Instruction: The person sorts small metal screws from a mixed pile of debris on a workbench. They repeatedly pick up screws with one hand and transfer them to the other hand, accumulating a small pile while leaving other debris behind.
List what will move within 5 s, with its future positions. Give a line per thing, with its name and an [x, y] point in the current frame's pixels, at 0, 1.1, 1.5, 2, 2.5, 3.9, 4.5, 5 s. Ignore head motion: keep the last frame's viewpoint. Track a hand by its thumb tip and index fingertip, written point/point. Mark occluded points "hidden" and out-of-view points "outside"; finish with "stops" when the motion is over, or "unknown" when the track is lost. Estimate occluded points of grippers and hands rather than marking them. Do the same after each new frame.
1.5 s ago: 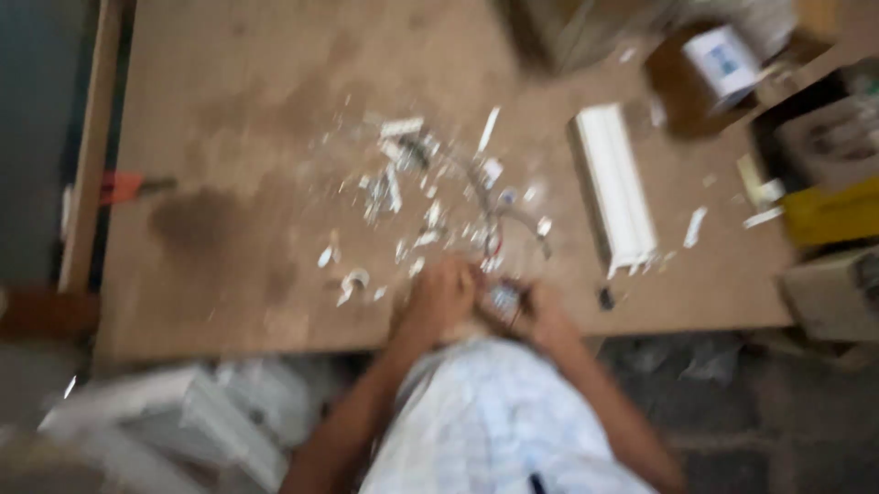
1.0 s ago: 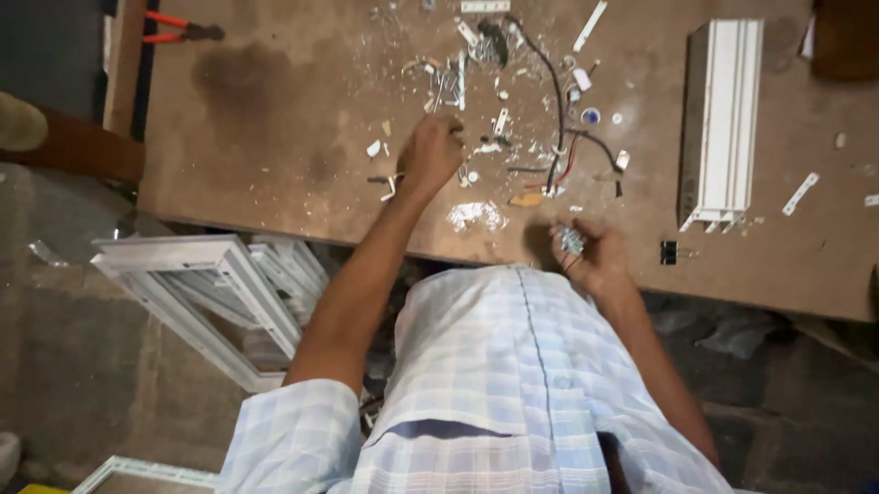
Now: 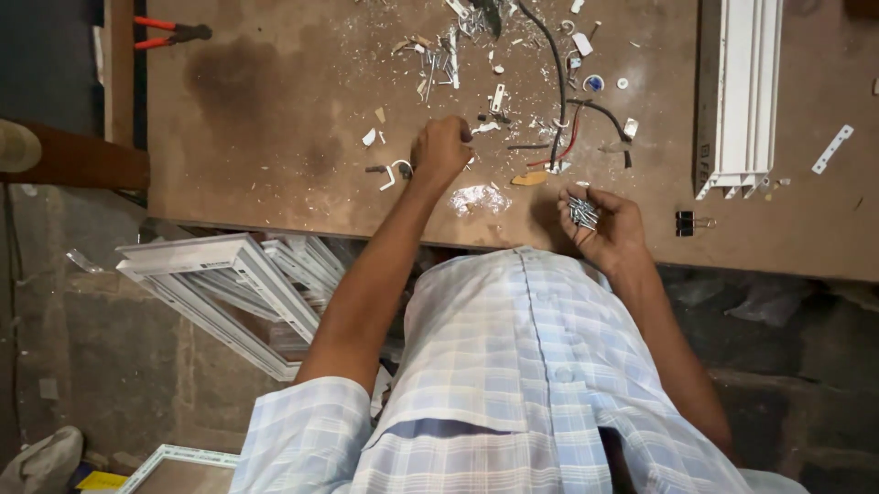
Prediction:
left hand: [467, 150]/[466, 137] [448, 148]/[447, 138] [451, 159]/[450, 156] [516, 193]/[518, 177] [549, 170]/[553, 148] [469, 140]/[473, 132] [457, 138]/[461, 135] [452, 169]/[456, 167]

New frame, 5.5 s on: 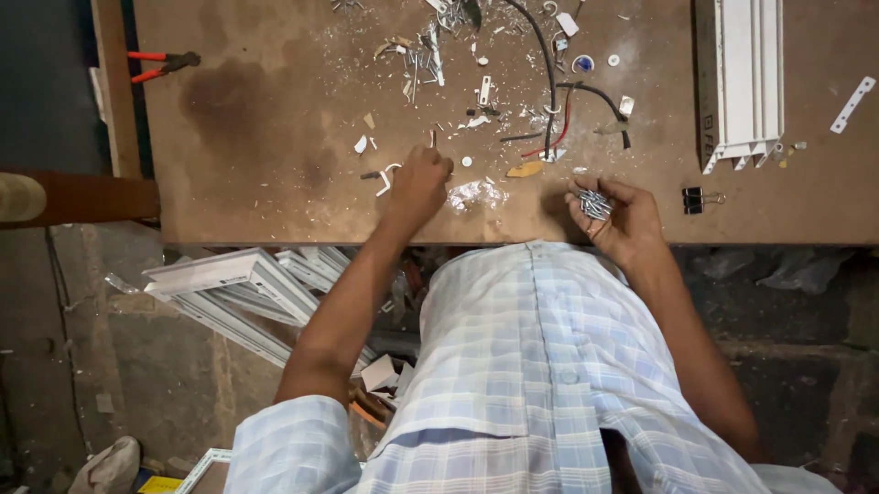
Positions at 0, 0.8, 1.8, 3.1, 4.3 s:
left hand: [444, 175]/[446, 173] [460, 195]/[449, 183] [457, 146]/[458, 135] [560, 201]/[559, 186] [536, 139]/[531, 131]
right hand: [608, 179]/[584, 180] [598, 183]/[575, 185] [586, 183]/[562, 188] [588, 174]/[565, 178] [609, 165]/[580, 167]

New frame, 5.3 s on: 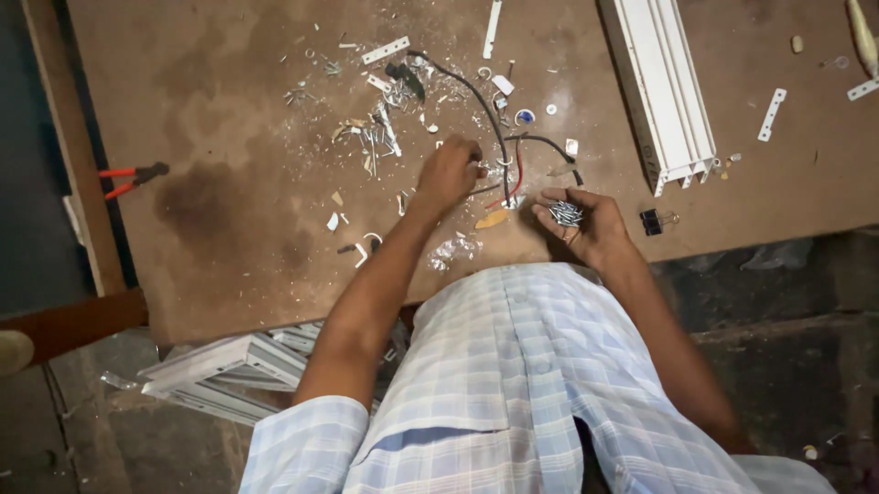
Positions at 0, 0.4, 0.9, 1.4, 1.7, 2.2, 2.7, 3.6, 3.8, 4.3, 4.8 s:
bunch of small silver screws: [564, 213] [563, 214] [564, 214] [562, 214] [553, 214] [550, 215] [554, 219] [554, 218] [564, 217] [585, 220] [565, 225]
left hand: [481, 170]/[476, 160] [481, 167]/[487, 166] [487, 166]/[493, 162] [490, 177]/[493, 169] [514, 209]/[516, 195] [530, 223]/[535, 205] [404, 185]/[409, 162] [323, 162]/[304, 152] [364, 126]/[323, 106] [436, 143]/[407, 106] [430, 203]/[419, 180]
right hand: [574, 190]/[550, 193] [570, 189]/[547, 195] [571, 191]/[548, 195] [571, 190]/[547, 193] [560, 190]/[541, 196] [557, 192]/[537, 198] [559, 194]/[535, 200] [559, 193]/[536, 200] [570, 192]/[546, 197] [594, 197]/[569, 199] [569, 199]/[547, 205]

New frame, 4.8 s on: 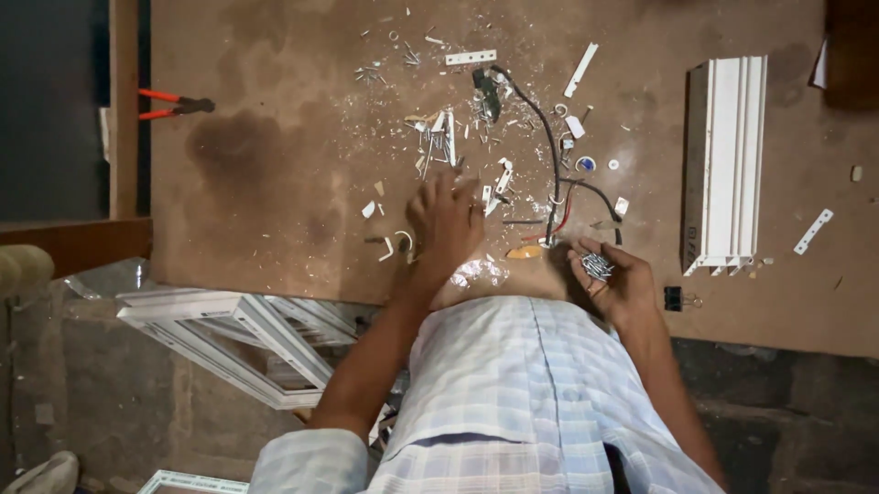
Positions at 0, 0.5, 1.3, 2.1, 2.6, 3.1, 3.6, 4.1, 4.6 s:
bunch of small silver screws: [596, 266] [615, 269] [613, 271] [614, 269] [618, 269] [618, 268] [612, 265] [612, 267] [605, 262]
left hand: [478, 208]/[474, 184] [506, 134]/[468, 84] [468, 135]/[464, 136] [483, 146]/[459, 112] [483, 151]/[474, 127] [470, 137]/[473, 127] [460, 135]/[465, 127] [468, 146]/[474, 137] [477, 156]/[484, 145]
right hand: [608, 243]/[584, 242] [631, 250]/[606, 242] [631, 250]/[606, 244] [630, 250]/[605, 245] [635, 249]/[609, 241] [633, 248]/[607, 240] [629, 245]/[605, 239] [629, 246]/[605, 240] [619, 239]/[594, 234]

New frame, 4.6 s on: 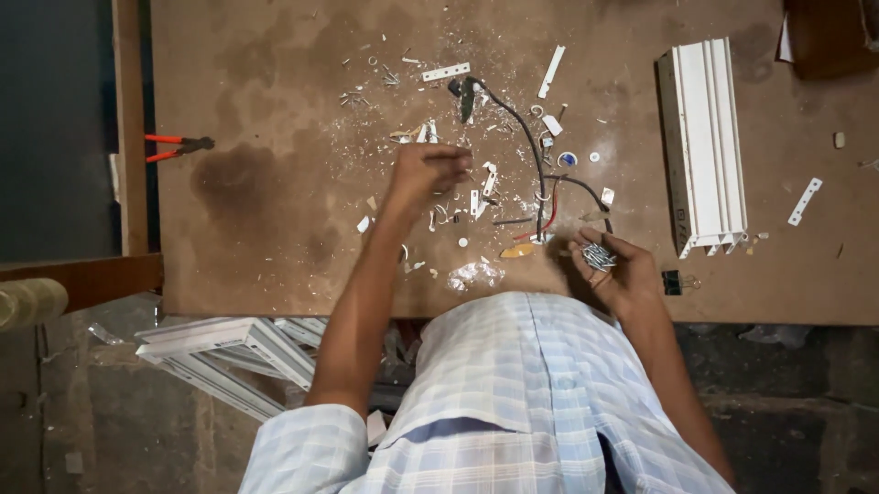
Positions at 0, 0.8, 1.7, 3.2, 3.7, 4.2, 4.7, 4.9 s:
bunch of small silver screws: [597, 257] [564, 243] [589, 249] [570, 251] stops
left hand: [459, 166]/[466, 155] [553, 224]/[554, 221] [463, 167]/[456, 147] [564, 256]/[568, 248] [472, 163]/[453, 160] [473, 169]/[454, 165] [467, 166]/[462, 165] [466, 174]/[463, 170]
right hand: [608, 233]/[583, 230] [572, 224]/[556, 220] [601, 227]/[578, 227] [566, 221]/[550, 223] [581, 225]/[555, 228] stops

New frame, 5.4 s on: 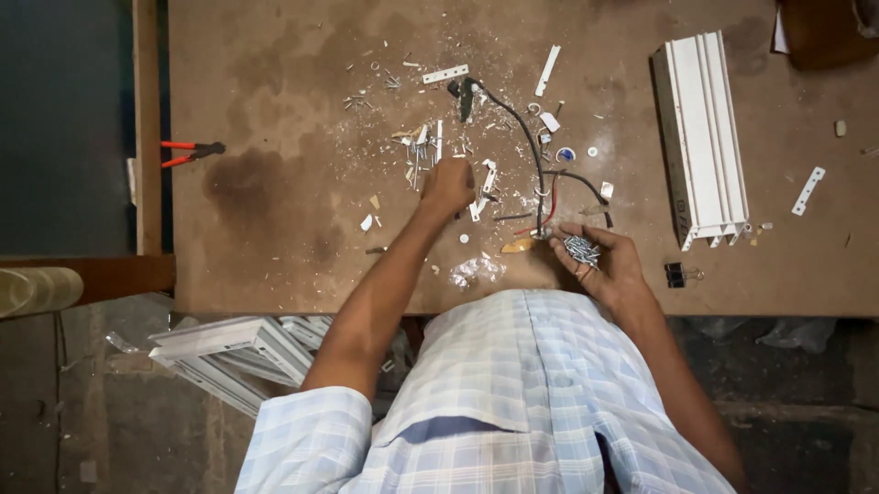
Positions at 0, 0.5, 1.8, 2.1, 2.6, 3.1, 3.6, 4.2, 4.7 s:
bunch of small silver screws: [581, 250] [579, 250] [580, 251] [584, 250] [570, 247] [562, 249] [570, 285] [585, 290] [598, 281]
long silver screw: hidden hidden hidden hidden hidden hidden [414, 156] [410, 169] [344, 199]
left hand: [464, 194]/[470, 187] [465, 193]/[469, 181] [461, 191]/[463, 177] [466, 197]/[467, 176] [533, 223]/[527, 212] [531, 210]/[533, 195] [428, 174]/[409, 163] [412, 186]/[403, 184] [353, 213]/[349, 212]
right hand: [591, 227]/[566, 229] [588, 225]/[564, 228] [589, 226]/[566, 228] [592, 225]/[568, 227] [577, 224]/[559, 225] [567, 226]/[547, 227] [566, 272]/[546, 280] [576, 267]/[568, 271] [596, 259]/[582, 264]

